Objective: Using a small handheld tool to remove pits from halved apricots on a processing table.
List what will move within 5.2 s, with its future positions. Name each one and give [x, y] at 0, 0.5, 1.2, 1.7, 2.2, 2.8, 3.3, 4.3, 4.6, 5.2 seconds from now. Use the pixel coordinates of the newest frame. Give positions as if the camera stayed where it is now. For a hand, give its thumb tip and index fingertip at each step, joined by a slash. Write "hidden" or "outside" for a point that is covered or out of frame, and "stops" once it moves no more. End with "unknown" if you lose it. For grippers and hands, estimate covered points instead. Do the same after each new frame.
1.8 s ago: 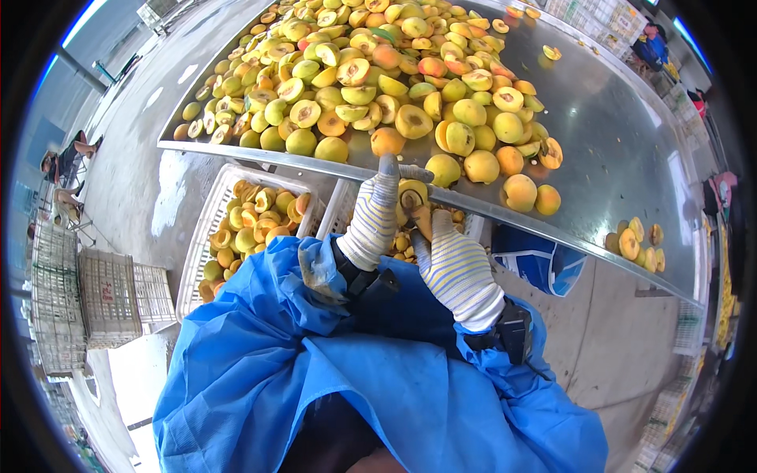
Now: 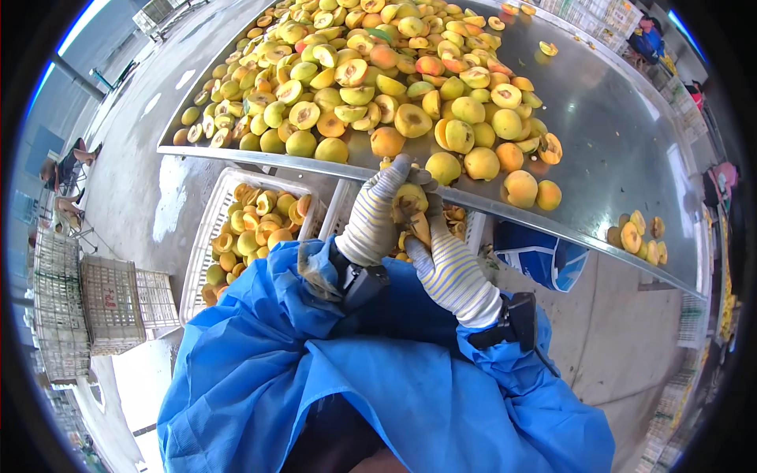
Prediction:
wooden-handled pitting tool: [418, 222] [411, 229] [439, 234] [443, 229] [443, 221] [435, 210] [422, 226] [436, 236] [437, 248] [436, 237]
yellow apricot half: [408, 202] [413, 204] [308, 202] [262, 203] hidden hidden hidden hidden hidden hidden
orange apricot half: [387, 142] [387, 142] [387, 142] [387, 142] [398, 161] [411, 186] [412, 200] [384, 184] hidden hidden
yellow-green apricot half: [368, 116] [368, 116] [368, 116] [368, 116] [368, 116] [368, 116] [368, 116] [368, 116] [368, 116] [383, 121]
left hand: [396, 163]/[423, 178] [416, 162]/[429, 184] [329, 212]/[325, 207] [274, 197]/[261, 190] [400, 154]/[388, 127] [406, 161]/[420, 168] [394, 159]/[422, 184] [366, 150]/[389, 157] [311, 191]/[300, 169] [389, 125]/[369, 115]
right hand: [407, 242]/[418, 222] [408, 237]/[404, 250] [432, 254]/[447, 235] [437, 249]/[453, 228] [436, 243]/[448, 222] [430, 231]/[439, 217] [416, 245]/[422, 238] [436, 252]/[429, 257] [432, 265]/[442, 246] [432, 255]/[443, 236]

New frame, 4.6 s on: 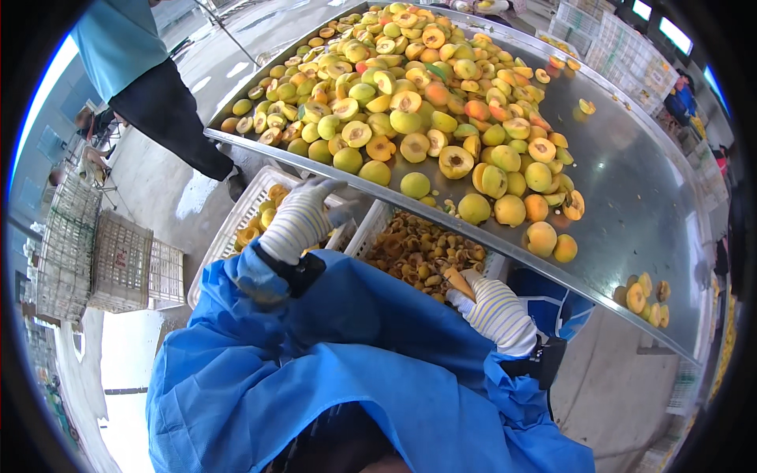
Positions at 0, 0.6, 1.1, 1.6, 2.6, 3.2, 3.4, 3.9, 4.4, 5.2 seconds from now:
wooden-handled pitting tool: [457, 280] [458, 270] [454, 247] [446, 248] [432, 260] [437, 267] [435, 266] [450, 264] [458, 275] [497, 238]
yellow-green apricot half: [414, 147] [428, 154] [442, 219] [443, 225] [439, 230] [437, 228] [435, 231] [385, 212] hidden hidden
large yellow apricot half: [455, 162] [455, 162] [455, 162] [455, 162] [455, 162] [455, 162] [455, 162] [455, 162] [455, 162] [471, 211]
left hand: [352, 205]/[344, 182] [433, 159]/[415, 146] [428, 190]/[452, 201] [426, 194]/[451, 207] [437, 190]/[458, 218] [431, 192]/[452, 209] [435, 191]/[454, 212] [375, 170]/[398, 189] [394, 177]/[393, 162] [475, 212]/[475, 179]
right hand: [450, 294]/[461, 279] [452, 285]/[464, 270] [447, 264]/[459, 257] [438, 266]/[457, 257] [444, 261]/[426, 283] [448, 262]/[426, 285] [450, 263]/[427, 285] [445, 283]/[441, 286] [456, 289]/[465, 253] [485, 250]/[501, 222]

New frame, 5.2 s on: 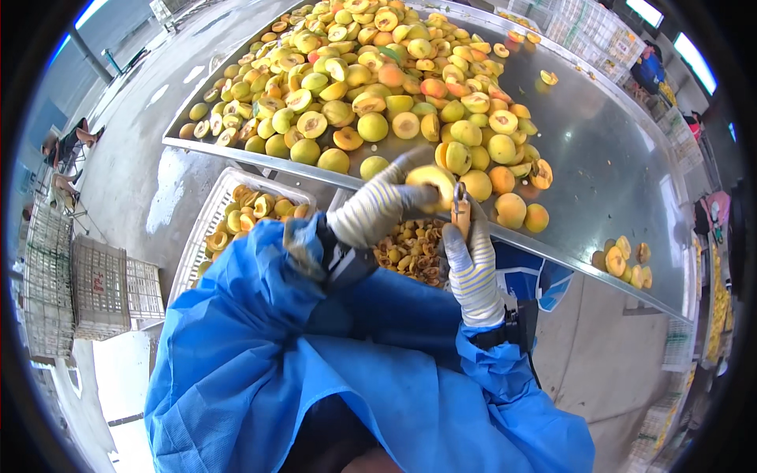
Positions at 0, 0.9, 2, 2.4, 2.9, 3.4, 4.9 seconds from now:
wooden-handled pitting tool: [460, 213] [426, 228] [404, 227] [409, 226] [411, 225] [404, 227] [405, 234]
large yellow apricot half: [431, 188] [412, 214] [396, 211] [404, 206] [403, 210] [397, 212] [399, 218]
left hand: [434, 189]/[433, 156] [417, 218]/[418, 186] [381, 184]/[397, 184] [391, 185]/[405, 180] [397, 181]/[410, 184] [400, 183]/[408, 187] [408, 187]/[417, 196]
right hand: [449, 226]/[463, 197] [421, 243]/[438, 237] [392, 245]/[391, 218] [397, 238]/[389, 248] [400, 243]/[395, 253] [391, 245]/[392, 236] [395, 243]/[394, 255]

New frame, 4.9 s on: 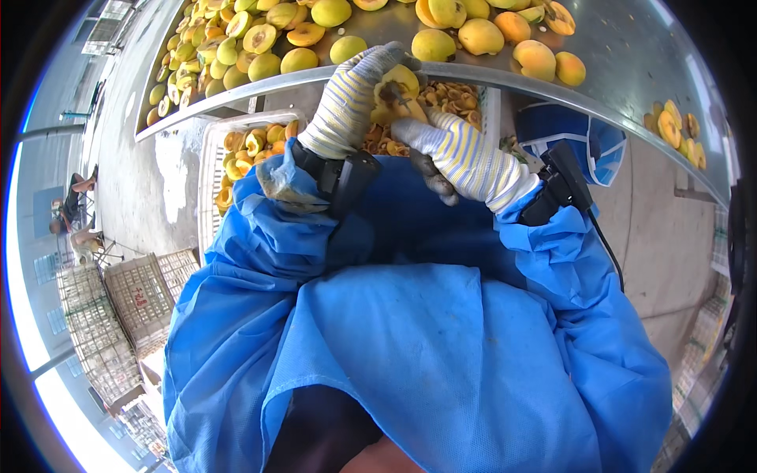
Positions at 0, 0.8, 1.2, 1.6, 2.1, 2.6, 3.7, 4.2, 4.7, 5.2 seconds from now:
wooden-handled pitting tool: [408, 109] [404, 107] [413, 97] [409, 99] [409, 102] [414, 103] [410, 104] [408, 100] [442, 104] [455, 96]
large yellow apricot half: [395, 92] [392, 91] [401, 69] [402, 75] [403, 82] [411, 79] [408, 81] [381, 60] [353, 58] [402, 92]
left hand: [392, 52]/[410, 62] [398, 49]/[421, 67] [402, 45]/[409, 45] [395, 43]/[410, 47] [398, 43]/[416, 56] [397, 43]/[421, 55] [398, 43]/[419, 50] [354, 27]/[385, 29] [320, 26]/[353, 23] [430, 97]/[420, 79]
right hand: [397, 124]/[403, 140] [401, 112]/[409, 139] [394, 111]/[407, 132] [395, 105]/[406, 134] [396, 105]/[406, 136] [397, 115]/[400, 135] [399, 118]/[404, 138] [401, 118]/[399, 123] [435, 118]/[441, 90] [448, 104]/[464, 97]

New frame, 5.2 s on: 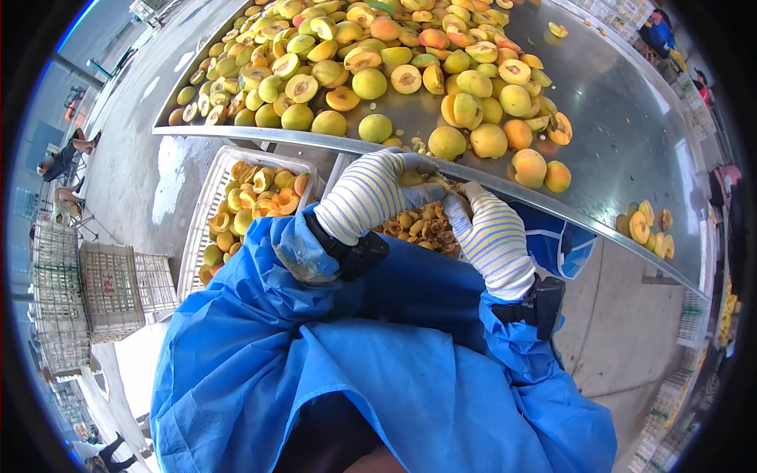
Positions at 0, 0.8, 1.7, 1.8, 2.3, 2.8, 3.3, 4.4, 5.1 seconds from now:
wooden-handled pitting tool: [455, 193] [447, 205] [439, 195] [442, 191] [445, 187] [450, 189] [414, 214] [426, 193] [432, 193]
large yellow apricot half: [413, 180] [410, 185] [403, 191] [405, 191] [407, 189] [392, 169] [407, 177] [394, 165] [389, 163]
left hand: [436, 191]/[430, 171] [425, 204]/[425, 181] [432, 199]/[430, 176] [434, 200]/[432, 178] [433, 204]/[432, 179] [363, 143]/[398, 139] [383, 156]/[406, 142] [369, 127]/[400, 133] [368, 128]/[396, 134]
right hand: [449, 200]/[462, 194] [445, 213]/[456, 197] [440, 214]/[441, 187] [440, 210]/[439, 189] [433, 193]/[435, 193] [436, 208]/[438, 188] [427, 199]/[404, 214] [425, 206]/[422, 205] [430, 203]/[442, 200]

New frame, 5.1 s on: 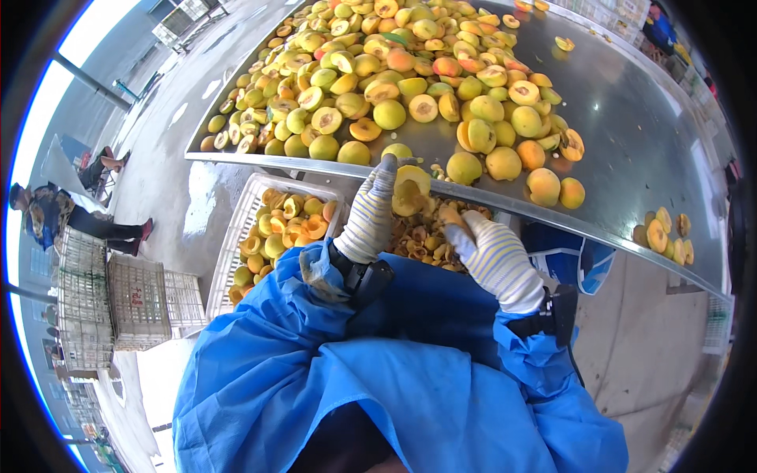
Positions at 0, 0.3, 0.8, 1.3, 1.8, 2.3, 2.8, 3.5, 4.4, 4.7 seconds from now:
wooden-handled pitting tool: [451, 218] [477, 227] [459, 225] [471, 219] [446, 203] [443, 219] [429, 228] [460, 218] [453, 219] [467, 210]
large yellow apricot half: [409, 190] [379, 201] hidden hidden hidden hidden hidden hidden hidden hidden
small orange apricot half: [365, 129] [365, 129] [365, 129] [375, 116] [417, 183] [430, 195] [429, 199] [413, 212] hidden hidden
greenish apricot half: [351, 104] [351, 104] [351, 104] [351, 104] [351, 104] [351, 104] [351, 104] [351, 104] [355, 125] [418, 169]
left hand: [388, 158]/[415, 163] [396, 197]/[392, 184] [348, 134]/[336, 138] [385, 121]/[364, 103] [392, 151]/[432, 160] [400, 159]/[440, 168] [403, 155]/[437, 170] [420, 216]/[425, 195] [357, 131]/[345, 116] [406, 150]/[422, 146]
right hand: [448, 227]/[461, 224] [474, 237]/[490, 233] [454, 235]/[475, 228] [462, 233]/[474, 218] [445, 225]/[454, 209] [438, 234]/[455, 218] [430, 233]/[421, 256] [454, 239]/[458, 232] [448, 241]/[456, 232] [459, 232]/[461, 216]

